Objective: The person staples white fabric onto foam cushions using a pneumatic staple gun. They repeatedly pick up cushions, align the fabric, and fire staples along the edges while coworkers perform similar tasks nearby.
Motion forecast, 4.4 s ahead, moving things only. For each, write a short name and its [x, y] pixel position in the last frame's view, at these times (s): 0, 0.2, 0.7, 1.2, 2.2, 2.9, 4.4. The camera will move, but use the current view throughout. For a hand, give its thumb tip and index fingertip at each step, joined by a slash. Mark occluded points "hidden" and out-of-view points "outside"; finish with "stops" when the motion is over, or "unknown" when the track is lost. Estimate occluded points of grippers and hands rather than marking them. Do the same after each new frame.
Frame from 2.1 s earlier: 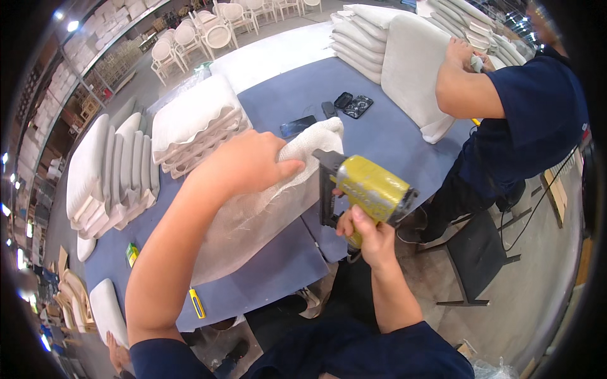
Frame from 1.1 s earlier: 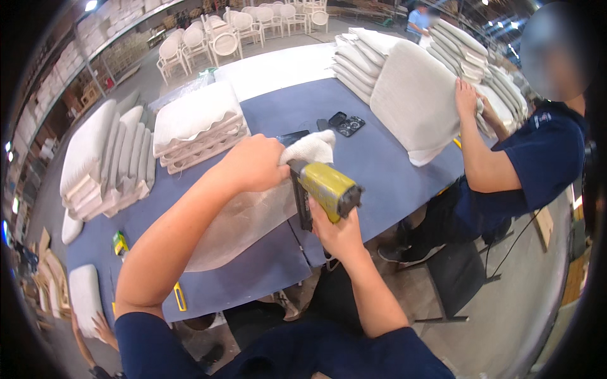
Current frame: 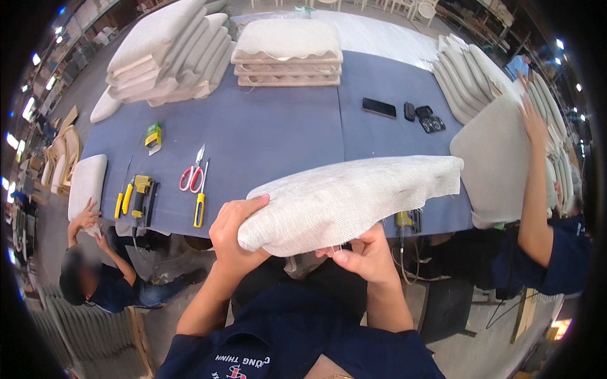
white fabric-covered cushion: [346, 202] [344, 213] [360, 210] [353, 208] [337, 208] [334, 200] [339, 116]
left hand: [279, 230]/[262, 199] [284, 251]/[269, 214] [265, 285]/[312, 210] [247, 273]/[305, 207] [277, 246]/[276, 217] [273, 235]/[271, 220] [268, 55]/[268, 50]
right hand: [332, 257]/[323, 230] [358, 276]/[328, 238] [343, 266]/[323, 251] [353, 266]/[328, 221] [334, 246]/[328, 225] [310, 267]/[325, 216] [262, 96]/[260, 131]

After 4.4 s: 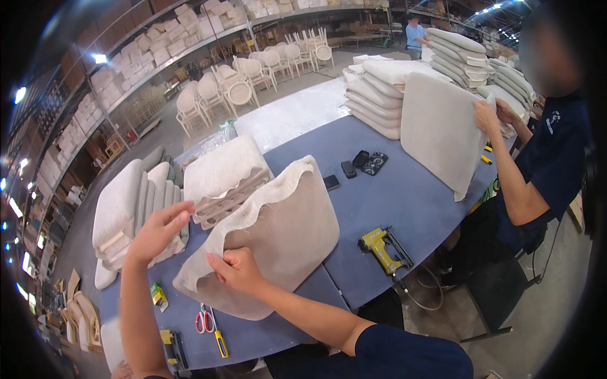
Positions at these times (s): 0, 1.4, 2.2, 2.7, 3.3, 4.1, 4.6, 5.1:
white fabric-covered cushion: [270, 237] [290, 250] [280, 266] [283, 265] [290, 256] [288, 265] [285, 265] [290, 260]
right hand: [207, 256]/[221, 278] [228, 294]/[243, 305] [247, 304]/[259, 316] [249, 304]/[261, 317] [246, 304]/[261, 317] [249, 308]/[266, 321] [248, 308]/[265, 321] [251, 312]/[258, 316]

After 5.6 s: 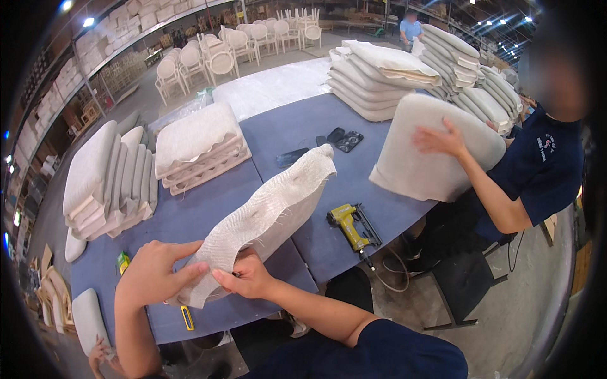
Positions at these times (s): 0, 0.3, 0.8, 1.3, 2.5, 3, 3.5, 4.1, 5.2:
white fabric-covered cushion: [261, 220] [255, 215] [248, 205] [244, 211] [230, 234] [239, 229] [254, 221] [254, 220] [266, 217]
left hand: [205, 265]/[208, 248] [189, 251]/[188, 238] [184, 234]/[173, 241] [189, 237]/[182, 233] [190, 211]/[210, 194] [198, 269]/[194, 214] [204, 252]/[189, 193] [178, 213]/[181, 183] [221, 262]/[214, 201]
right hand: [213, 274]/[226, 285] [200, 261]/[214, 276] [188, 242]/[202, 261] [192, 242]/[206, 267] [212, 255]/[229, 277] [215, 256]/[230, 280] [209, 262]/[224, 282] [208, 264]/[225, 284] [212, 274]/[230, 291]

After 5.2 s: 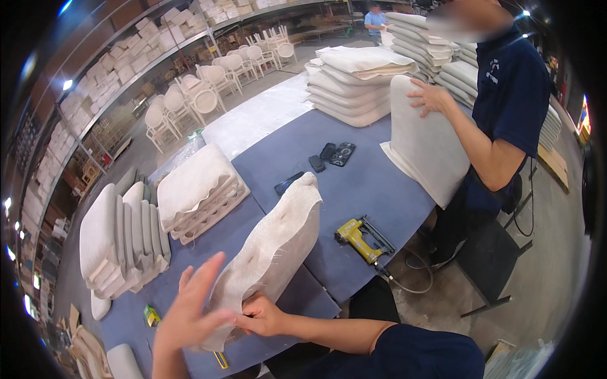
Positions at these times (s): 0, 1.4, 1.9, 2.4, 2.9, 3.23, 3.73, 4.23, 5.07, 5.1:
white fabric-covered cushion: [268, 256] [229, 260] [229, 256] [231, 257] [235, 265] [234, 265] [243, 265] [245, 270] [251, 267] [250, 267]
yellow pneumatic staple gun: [363, 240] [363, 240] [363, 240] [361, 237] [350, 235] [275, 286] [246, 307] [249, 314] [339, 245] [343, 241]
left hand: [229, 310]/[212, 254] [195, 275]/[193, 278] [196, 272]/[185, 278] [199, 272]/[190, 274] [207, 279]/[195, 275] [206, 284]/[197, 279] [204, 296]/[200, 283] [208, 302]/[204, 291] [211, 304]/[199, 297] [212, 304]/[199, 296]
right hand: [228, 318]/[249, 330] [198, 280]/[218, 299] [206, 283]/[217, 297] [356, 243]/[356, 229] [353, 246]/[353, 230] [266, 302]/[264, 288] [248, 327]/[239, 307] [254, 329]/[242, 310] [341, 261]/[344, 243] [349, 256]/[350, 236]

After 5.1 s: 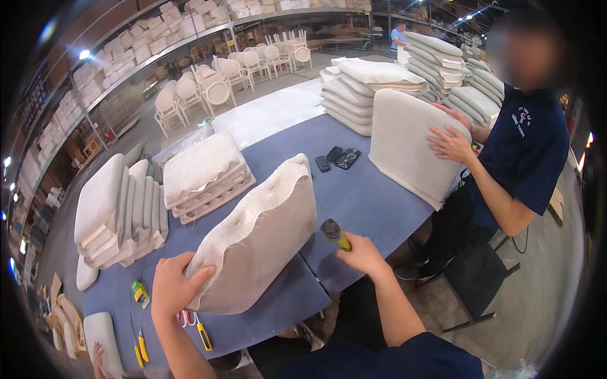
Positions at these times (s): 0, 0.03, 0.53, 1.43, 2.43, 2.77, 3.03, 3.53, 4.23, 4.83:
white fabric-covered cushion: [256, 242] [255, 241] [263, 240] [274, 241] [273, 237] [277, 237] [276, 236] [276, 235] [272, 237] [262, 267]
yellow pneumatic staple gun: [338, 237] [342, 233] [366, 229] [370, 234] stops
left hand: [213, 272]/[200, 265] [213, 272]/[200, 265] [224, 283]/[209, 270] [225, 286]/[209, 276] [223, 282]/[208, 269] [223, 285]/[209, 270] [222, 284]/[208, 269] [219, 284]/[204, 268] [213, 289]/[203, 274] [183, 306]/[179, 288]
right hand: [338, 253]/[342, 236] [346, 249]/[348, 231] [359, 244]/[361, 226] [356, 244]/[361, 226] [358, 245]/[361, 227] [358, 245]/[361, 228] [358, 245]/[360, 228] [356, 246]/[359, 230] [359, 244]/[361, 227] [326, 255]/[325, 226]

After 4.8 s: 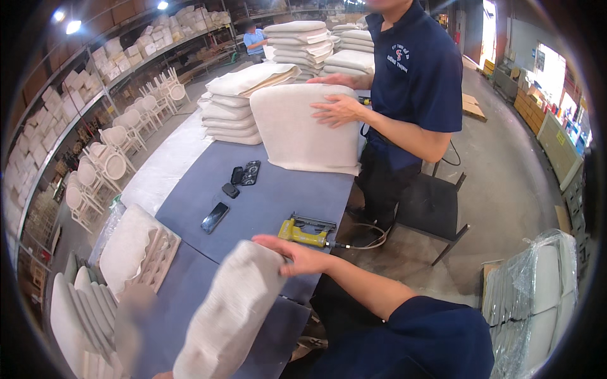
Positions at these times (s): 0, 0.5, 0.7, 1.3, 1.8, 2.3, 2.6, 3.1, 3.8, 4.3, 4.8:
white fabric-covered cushion: [228, 317] [236, 343] [257, 359] [209, 367] [206, 354] [230, 353] [225, 345] [226, 284] [239, 287] [236, 310] [253, 326]
left hand: outside/[176, 375] outside/[155, 374] outside/[175, 369] outside/[119, 357] [151, 356]/[169, 327] [192, 374]/[198, 345] [212, 362]/[203, 337] [207, 236]/[209, 239] [197, 256]/[207, 257] [243, 242]/[235, 260] [281, 290]/[271, 288]
right hand: [276, 274]/[261, 248] [310, 335]/[277, 308] [330, 343]/[289, 319] [300, 330]/[278, 326] outside/[241, 346] outside/[281, 359] [311, 372]/[283, 345] [267, 225]/[206, 196] [294, 338]/[276, 312] [292, 365]/[276, 346] [327, 307]/[322, 308]

